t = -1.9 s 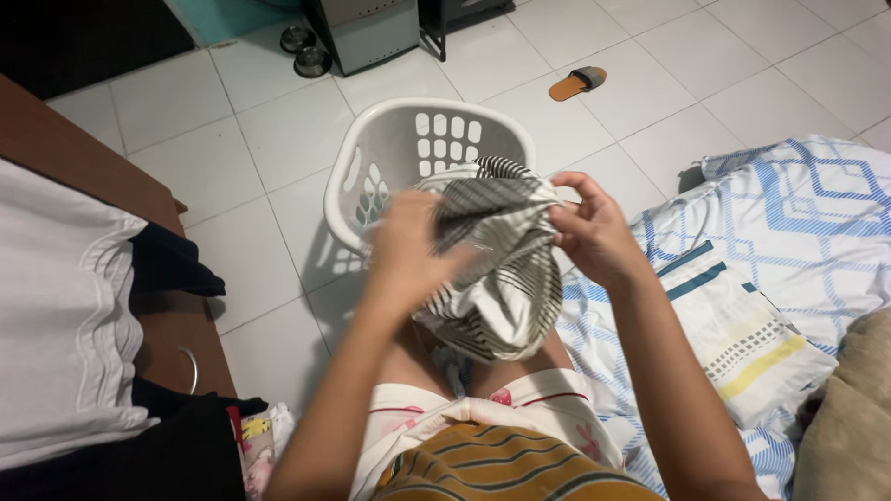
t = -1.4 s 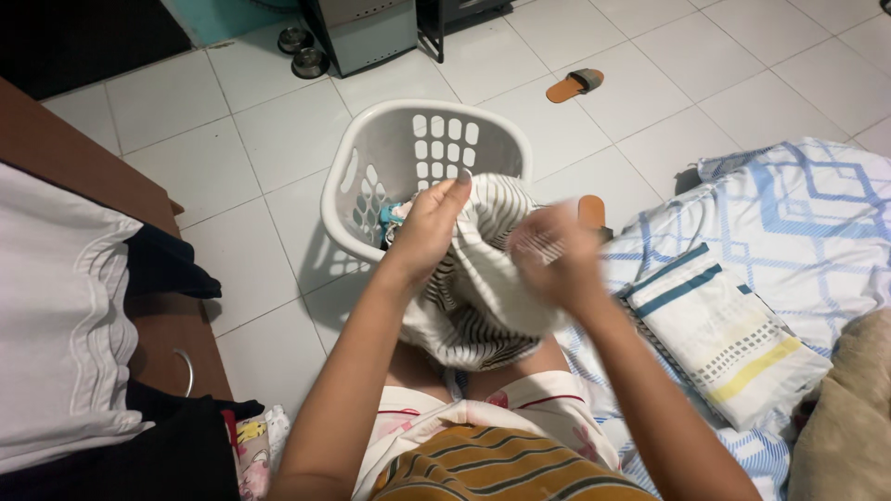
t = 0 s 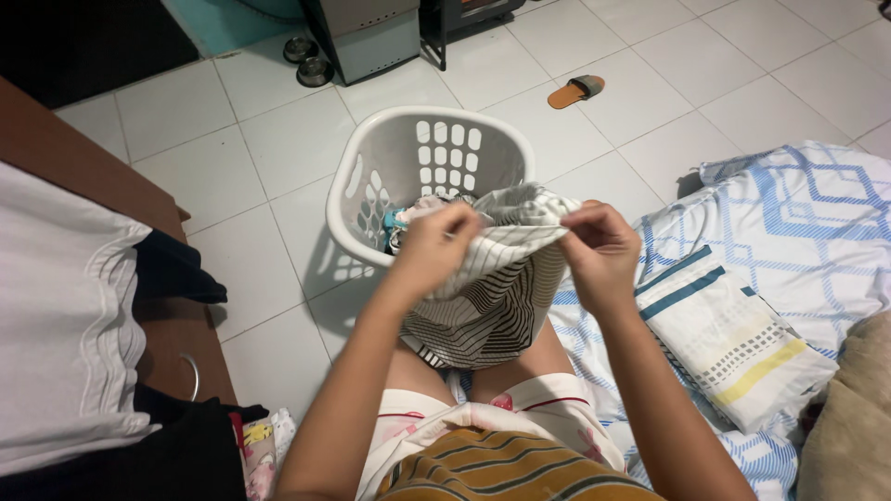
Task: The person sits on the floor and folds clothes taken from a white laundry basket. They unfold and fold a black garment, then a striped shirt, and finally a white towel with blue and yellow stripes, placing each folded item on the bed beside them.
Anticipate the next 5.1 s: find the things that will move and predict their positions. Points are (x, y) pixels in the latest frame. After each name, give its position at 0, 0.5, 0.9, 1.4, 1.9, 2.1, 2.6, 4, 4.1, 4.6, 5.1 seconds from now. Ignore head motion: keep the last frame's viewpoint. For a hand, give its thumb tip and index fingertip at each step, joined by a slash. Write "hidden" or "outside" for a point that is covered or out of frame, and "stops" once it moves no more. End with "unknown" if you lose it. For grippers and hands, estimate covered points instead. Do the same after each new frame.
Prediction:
white pillowcase with black geometric stripes: (484, 278) (489, 283) (488, 296) (510, 289) (417, 242) (392, 230) (433, 242) (474, 278) (464, 287) (449, 288) (452, 299)
left hand: (485, 228)/(481, 227) (483, 224)/(482, 236) (496, 221)/(494, 238) (513, 252)/(496, 241) (364, 132)/(376, 152) (268, 84)/(288, 105) (294, 132)/(306, 149) (449, 243)/(464, 249) (455, 234)/(474, 239) (425, 213)/(450, 219) (446, 226)/(477, 242)
right hand: (560, 226)/(569, 220) (555, 251)/(564, 248) (535, 254)/(557, 215) (547, 240)/(544, 203) (485, 273)/(494, 209) (456, 281)/(451, 241) (546, 170)/(552, 148) (583, 218)/(596, 211) (531, 252)/(540, 237) (485, 327)/(499, 323) (468, 303)/(461, 279)

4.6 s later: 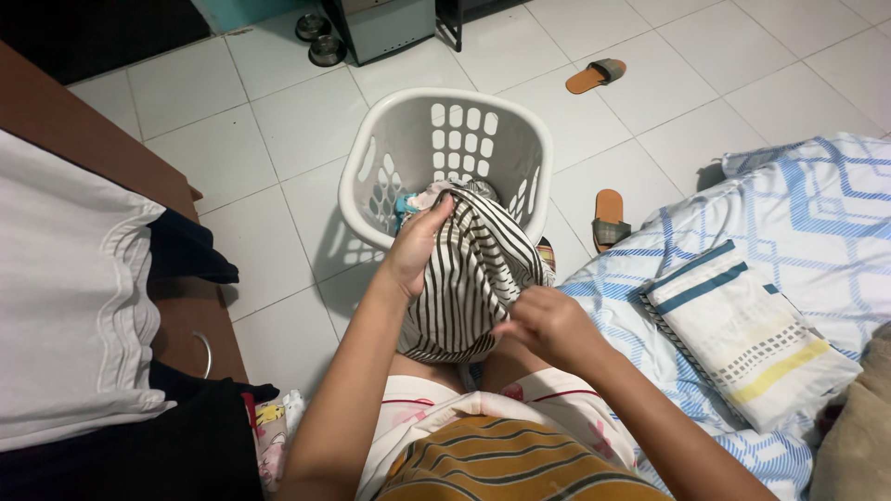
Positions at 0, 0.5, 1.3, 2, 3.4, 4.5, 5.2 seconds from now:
white pillowcase with black geometric stripes: (471, 276) (473, 287) (488, 282) (488, 283) (502, 298) (484, 115) (467, 174)
left hand: (449, 198)/(474, 206) (470, 212)/(502, 229) (534, 244)/(512, 246) (483, 198)/(498, 229) (512, 232)/(517, 251) (285, 37)/(287, 51) (220, 125)/(191, 111)
right hand: (506, 317)/(521, 313) (489, 292)/(483, 268) (563, 239)/(589, 208) (545, 261)/(553, 237) (542, 251)/(542, 227) (777, 7)/(757, 0) (814, 58)/(791, 68)

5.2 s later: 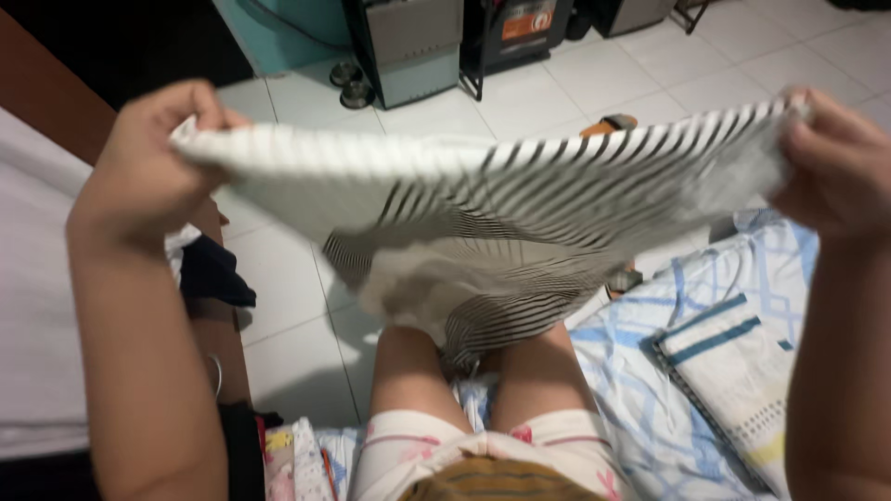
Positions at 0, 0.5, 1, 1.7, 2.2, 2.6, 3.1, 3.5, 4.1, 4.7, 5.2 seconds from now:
white pillowcase with black geometric stripes: (480, 223) (489, 262) (487, 124) (495, 210) (486, 317) (483, 366) (484, 364) (478, 330) (475, 331) (487, 339) (483, 356)
left hand: (246, 169)/(220, 157) (348, 254)/(377, 254) (265, 81)/(272, 73) (330, 129)/(332, 129) (340, 365)/(348, 388) (366, 387)/(358, 391) (324, 309)/(333, 286) (358, 294)/(325, 279) (373, 280)/(370, 273) (370, 354)/(364, 360) (348, 367)/(343, 365)
right hand: (817, 126)/(795, 134) (659, 255)/(605, 267) (764, 84)/(759, 84) (662, 103)/(647, 107) (635, 334)/(634, 347) (607, 379)/(613, 363) (630, 297)/(629, 286) (573, 285)/(591, 264) (569, 254)/(575, 267) (614, 348)/(617, 367) (620, 353)/(617, 361)

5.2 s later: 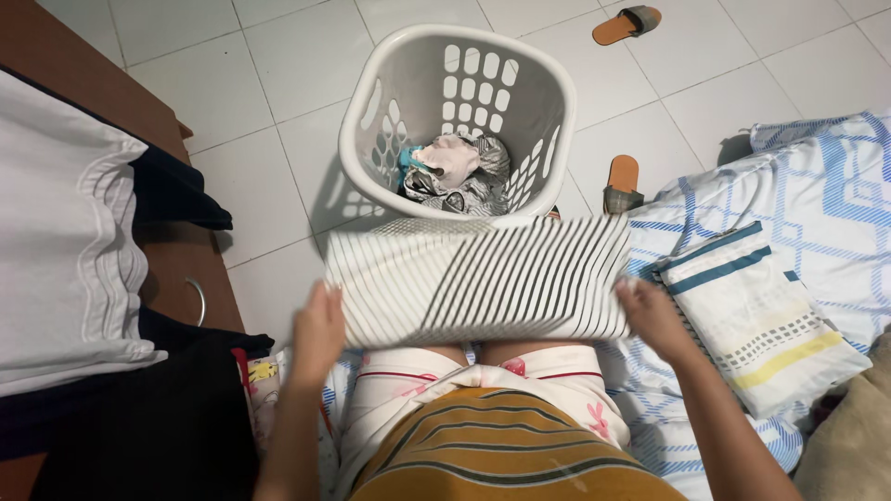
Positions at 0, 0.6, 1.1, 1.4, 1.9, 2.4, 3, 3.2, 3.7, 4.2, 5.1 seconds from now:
white pillowcase with black geometric stripes: (480, 283) (473, 295) (502, 287) (460, 276) (397, 264) (379, 220) (445, 255) (388, 213) (437, 268) (423, 280) (415, 265)
left hand: (338, 290)/(333, 288) (442, 273)/(418, 240) (529, 294)/(504, 258) (473, 256)/(505, 254) (385, 232)/(426, 221) (416, 233)/(422, 227) (477, 278)/(474, 268) (478, 280)/(476, 269) (479, 283)/(485, 278) (357, 283)/(407, 271) (385, 247)/(354, 241)
right hand: (621, 284)/(616, 292) (542, 266)/(560, 238) (629, 283)/(617, 277) (480, 253)/(478, 240) (496, 260)/(498, 248) (454, 224)/(417, 230) (500, 249)/(468, 256) (446, 202)/(399, 219) (481, 263)/(493, 244) (417, 303)/(422, 255) (444, 256)/(443, 230)

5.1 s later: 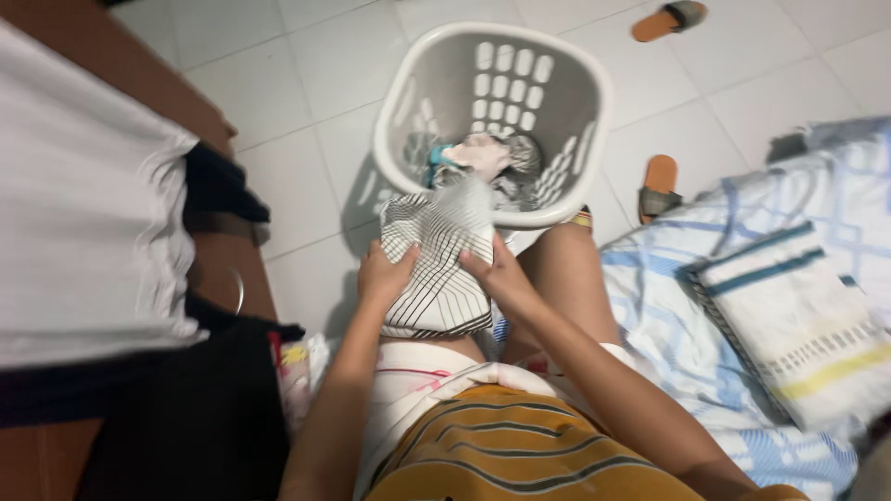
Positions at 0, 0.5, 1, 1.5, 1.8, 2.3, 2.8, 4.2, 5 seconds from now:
white pillowcase with black geometric stripes: (437, 264) (790, 239) (784, 313) (768, 319) (804, 325) stops
white pillowcase with black geometric stripes: (486, 196) (486, 196) (486, 196) (486, 196) (486, 196) (486, 196) (491, 222) (543, 192) (566, 98)
left hand: (407, 247)/(378, 241) (704, 243)/(706, 239) (719, 297)/(676, 265) (777, 331)/(793, 274) (732, 312)/(736, 247) (429, 180)/(412, 153) (433, 177)/(421, 152) (472, 118)/(512, 123) (531, 156)/(518, 124)
right hand: (464, 255)/(463, 230) outside (838, 308)/(886, 291) (781, 330)/(845, 331) (786, 318)/(858, 319) (507, 219)/(511, 189) (510, 245)/(513, 242) (585, 100)/(586, 60) (624, 58)/(551, 55)

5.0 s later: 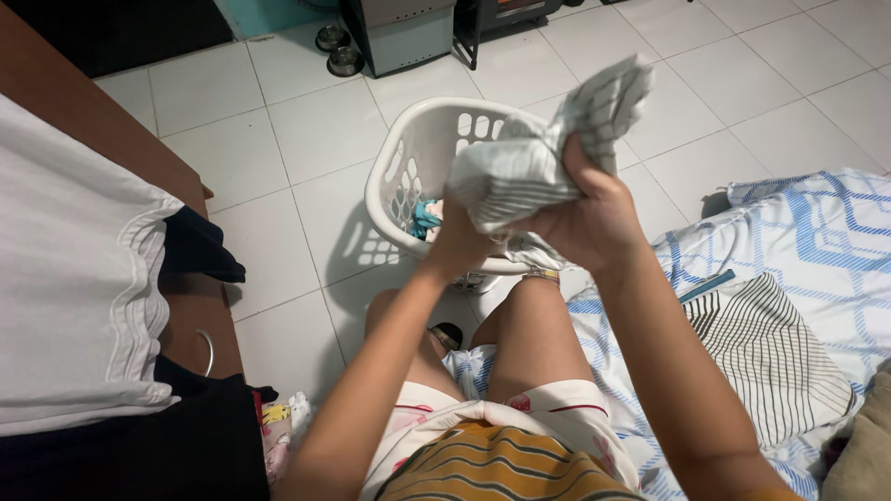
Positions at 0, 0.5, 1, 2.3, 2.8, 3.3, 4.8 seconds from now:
white pillowcase with black geometric stripes: (536, 167) (518, 202) (475, 274) (533, 282) (549, 277) (569, 290) (551, 305)
left hand: (508, 214)/(494, 187) (468, 137)/(503, 141) (485, 274)/(489, 276) (552, 311)/(529, 282) (428, 203)/(455, 205) (499, 256)/(492, 217) (449, 253)/(444, 227)
right hand: (581, 139)/(524, 135) (584, 257)/(559, 262) (499, 322)/(504, 282) (575, 309)/(570, 299) (689, 307)/(691, 280) (621, 290)/(613, 262) (655, 324)/(671, 269)

